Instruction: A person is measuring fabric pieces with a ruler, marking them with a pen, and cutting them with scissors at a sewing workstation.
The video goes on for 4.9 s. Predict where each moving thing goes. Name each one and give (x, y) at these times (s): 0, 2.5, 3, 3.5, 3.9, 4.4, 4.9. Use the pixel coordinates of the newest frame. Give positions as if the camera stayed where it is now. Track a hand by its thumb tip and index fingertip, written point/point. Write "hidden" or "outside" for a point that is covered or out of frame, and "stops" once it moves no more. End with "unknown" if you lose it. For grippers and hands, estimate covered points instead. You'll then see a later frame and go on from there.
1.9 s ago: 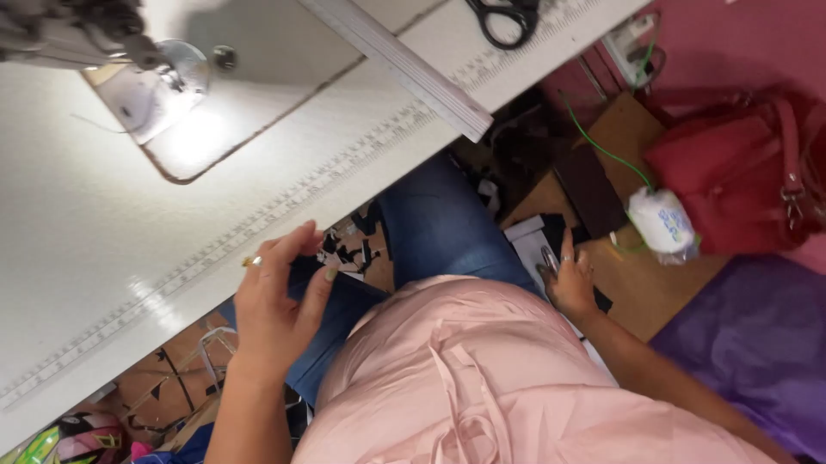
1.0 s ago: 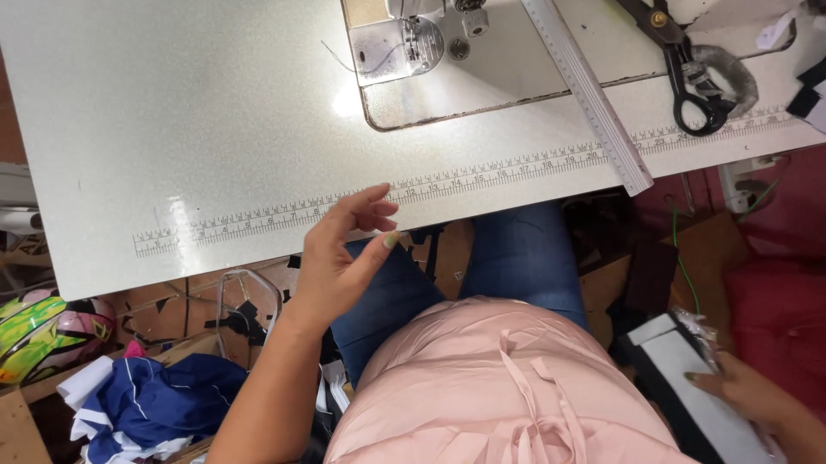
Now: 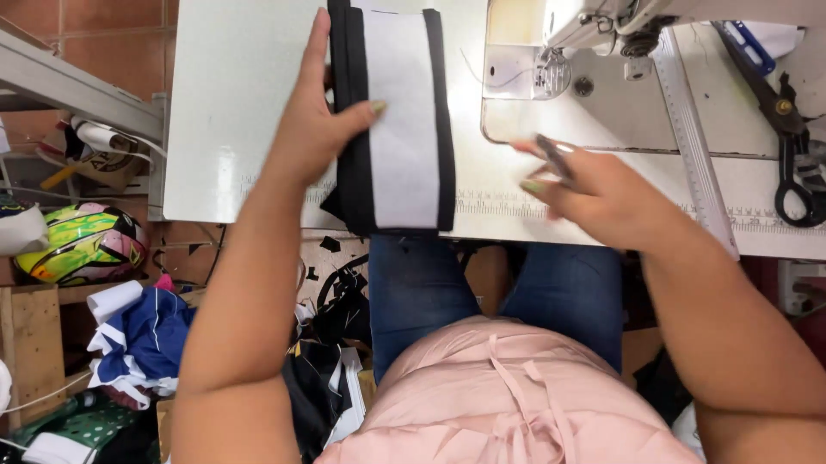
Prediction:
stack of black and white fabric pieces: (395, 119) (383, 69) (383, 69) (383, 69) (383, 69) (383, 69) (325, 11)
black fabric piece with white interfacing: hidden hidden hidden outside (496, 118) (516, 162) (539, 187)
clear ballpoint pen: (555, 159) (677, 141) (677, 141) (628, 98) (646, 90) (654, 121) (654, 121)
left hand: (380, 103)/(322, 11) (533, 167)/(508, 98) (437, 169)/(404, 116) (300, 36)/(306, 23) (536, 229)/(510, 176) (524, 202)/(519, 159) (345, 118)/(356, 74)

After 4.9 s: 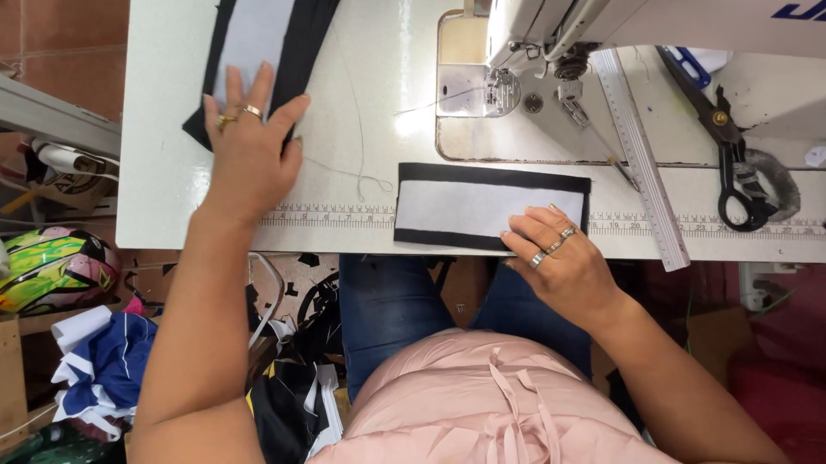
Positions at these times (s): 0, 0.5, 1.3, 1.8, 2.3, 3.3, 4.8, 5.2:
stack of black and white fabric pieces: (262, 49) (249, 94) stops
black fabric piece with white interfacing: (490, 209) (450, 218) (450, 211) (449, 212) (450, 208) (458, 213) (467, 226) (465, 224)
left hand: (297, 147)/(305, 105) (410, 243)/(411, 232) (399, 219)/(402, 214) (397, 227)/(418, 211) (436, 243)/(447, 216) (404, 231)/(411, 201) (412, 225)/(411, 223) (412, 216)/(410, 213)
right hand: (504, 257)/(504, 238) (511, 244)/(505, 240) (513, 216)/(510, 210) (447, 262)/(435, 224) (446, 266)/(437, 234) (498, 223)/(500, 184) (524, 232)/(522, 222) (522, 221)/(521, 210)

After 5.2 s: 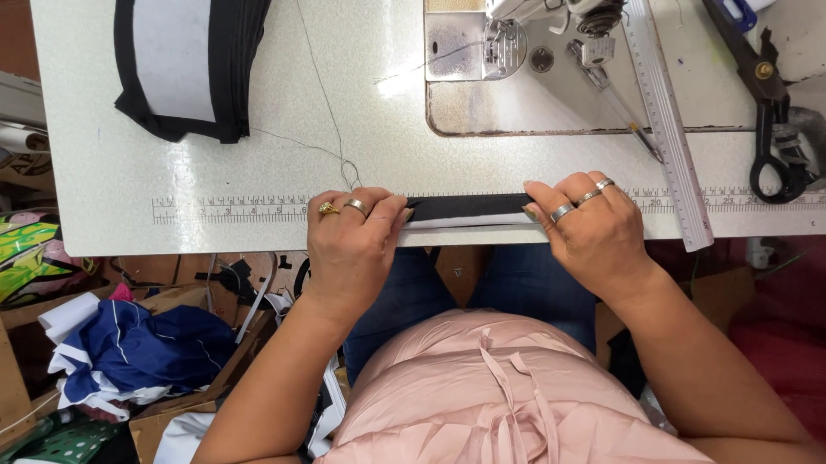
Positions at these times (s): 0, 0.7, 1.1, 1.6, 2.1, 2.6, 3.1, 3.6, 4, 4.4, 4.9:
black fabric piece with white interfacing: (465, 210) (466, 214) (462, 212) (465, 215) (446, 209) (456, 207) (445, 207) (447, 206) (449, 205) (456, 204) (458, 203)
left hand: (403, 205)/(401, 201) (404, 204)/(420, 199) (395, 202)/(401, 180) (463, 279)/(429, 205) (440, 269)/(416, 204) (432, 268)/(432, 212) (368, 207)/(362, 193) (355, 198)/(354, 199) (389, 213)/(395, 193) (452, 275)/(436, 207) (457, 285)/(437, 209)
right hand: (530, 202)/(529, 189) (493, 231)/(484, 196) (454, 268)/(447, 211) (461, 274)/(460, 210) (448, 291)/(470, 202) (452, 301)/(459, 211) (430, 289)/(426, 210) (431, 285)/(419, 216) (429, 280)/(420, 215) (464, 277)/(464, 214) (580, 238)/(589, 198)

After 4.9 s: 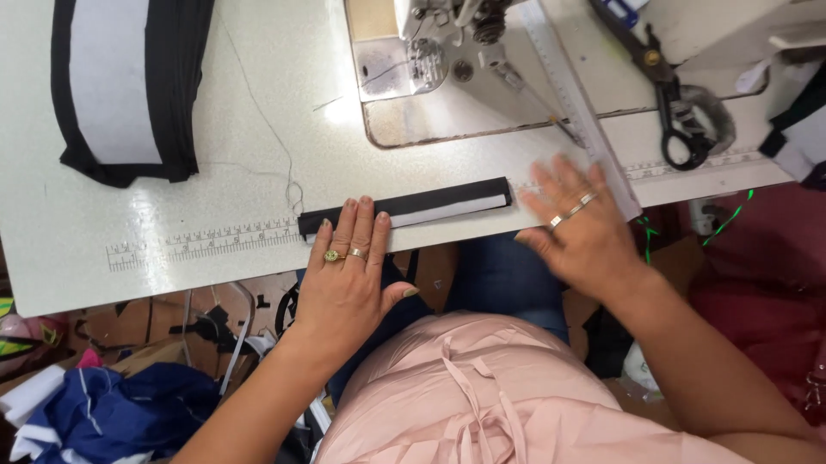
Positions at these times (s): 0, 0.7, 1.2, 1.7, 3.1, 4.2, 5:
black fabric piece with white interfacing: (408, 209) (434, 190) (347, 184) (361, 161) stops
clear ballpoint pen: (537, 102) (584, 94) (757, 143) (619, 158) (474, 243) (477, 252) (473, 255)
metal ruler: (577, 110) (577, 110) (577, 110) (579, 102) (383, 207) (379, 200) (379, 199)
left hand: (418, 286)/(387, 216) (402, 217)/(394, 198) (365, 220)/(346, 169) (402, 137)/(400, 117) (340, 187)/(301, 125) (374, 195)/(316, 132) (370, 195)/(315, 127)
right hand: (524, 225)/(525, 188) (611, 126)/(619, 116) (707, 202)/(745, 145) (603, 163)/(614, 145) (459, 270)/(440, 240) (457, 271)/(441, 245) (472, 270)/(459, 238)

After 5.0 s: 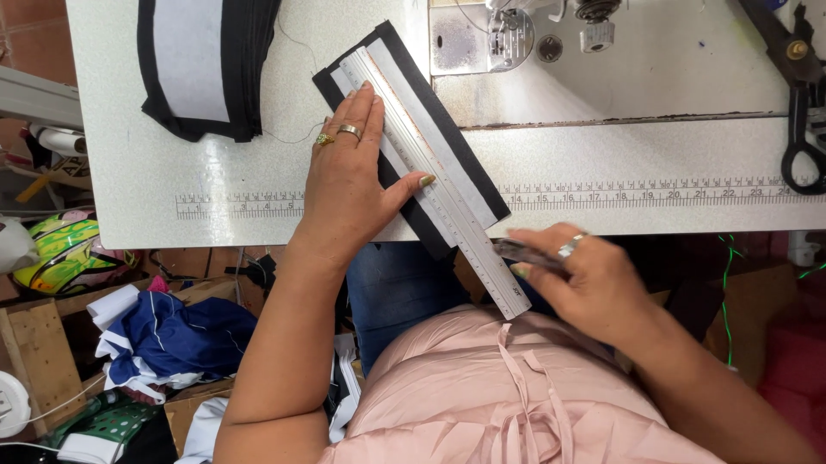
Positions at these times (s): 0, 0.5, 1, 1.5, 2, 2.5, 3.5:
clear ballpoint pen: (527, 255) (458, 124) (435, 66) (476, 138) (482, 130) (434, 71) outside
metal ruler: (434, 180) (435, 185) (433, 183) (432, 181) (432, 183) (432, 183) (672, 204)
left hand: (425, 175)/(378, 97) (427, 177)/(374, 97) (431, 179)/(375, 99) (429, 177)/(375, 96) (429, 179)/(373, 97) (429, 179)/(374, 98) (374, 122)/(324, 62)
right hand: (523, 270)/(514, 234) (412, 118)/(409, 95) (393, 62)/(386, 55) (439, 133)/(428, 129) (441, 128)/(431, 116) (404, 75)/(389, 62) (772, 330)/(733, 276)

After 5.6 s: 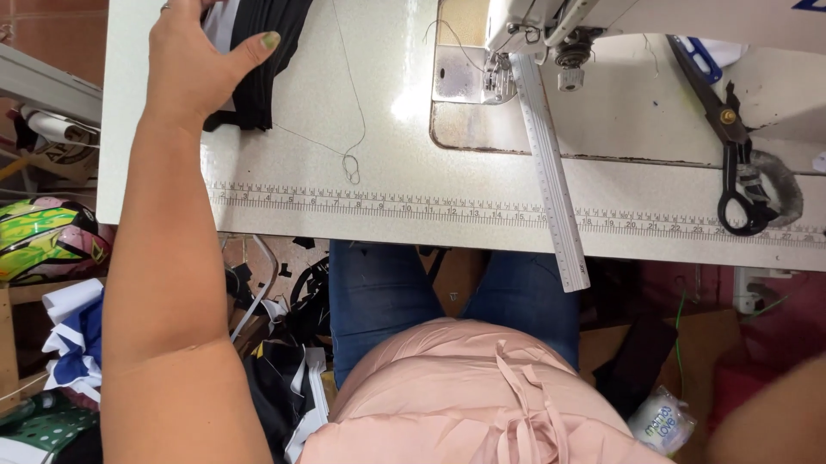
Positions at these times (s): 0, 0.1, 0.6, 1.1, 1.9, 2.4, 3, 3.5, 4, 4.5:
black fabric piece with white interfacing: hidden hidden (225, 13) (228, 33) (410, 182) (400, 193) (400, 196) (404, 201) stops
clear ballpoint pen: hidden (705, 275) (627, 197) (636, 191) (609, 147) (627, 145) (634, 159) stops
metal ruler: (550, 173) (550, 173) (621, 140) (652, 130) (661, 125) stops
black tailor scissors: (732, 134) (732, 134) (732, 134) (732, 134) (732, 134) (732, 134) (738, 134) (627, 348) (553, 299) (555, 303)
left hand: (268, 36)/outside (260, 35)/outside (231, 18)/(234, 10) (221, 15)/(201, 36) (416, 242)/(413, 233) (464, 209)/(465, 160) (466, 216)/(470, 168) (470, 218)/(471, 171) (477, 225)/(475, 177) (478, 229)/(476, 179)

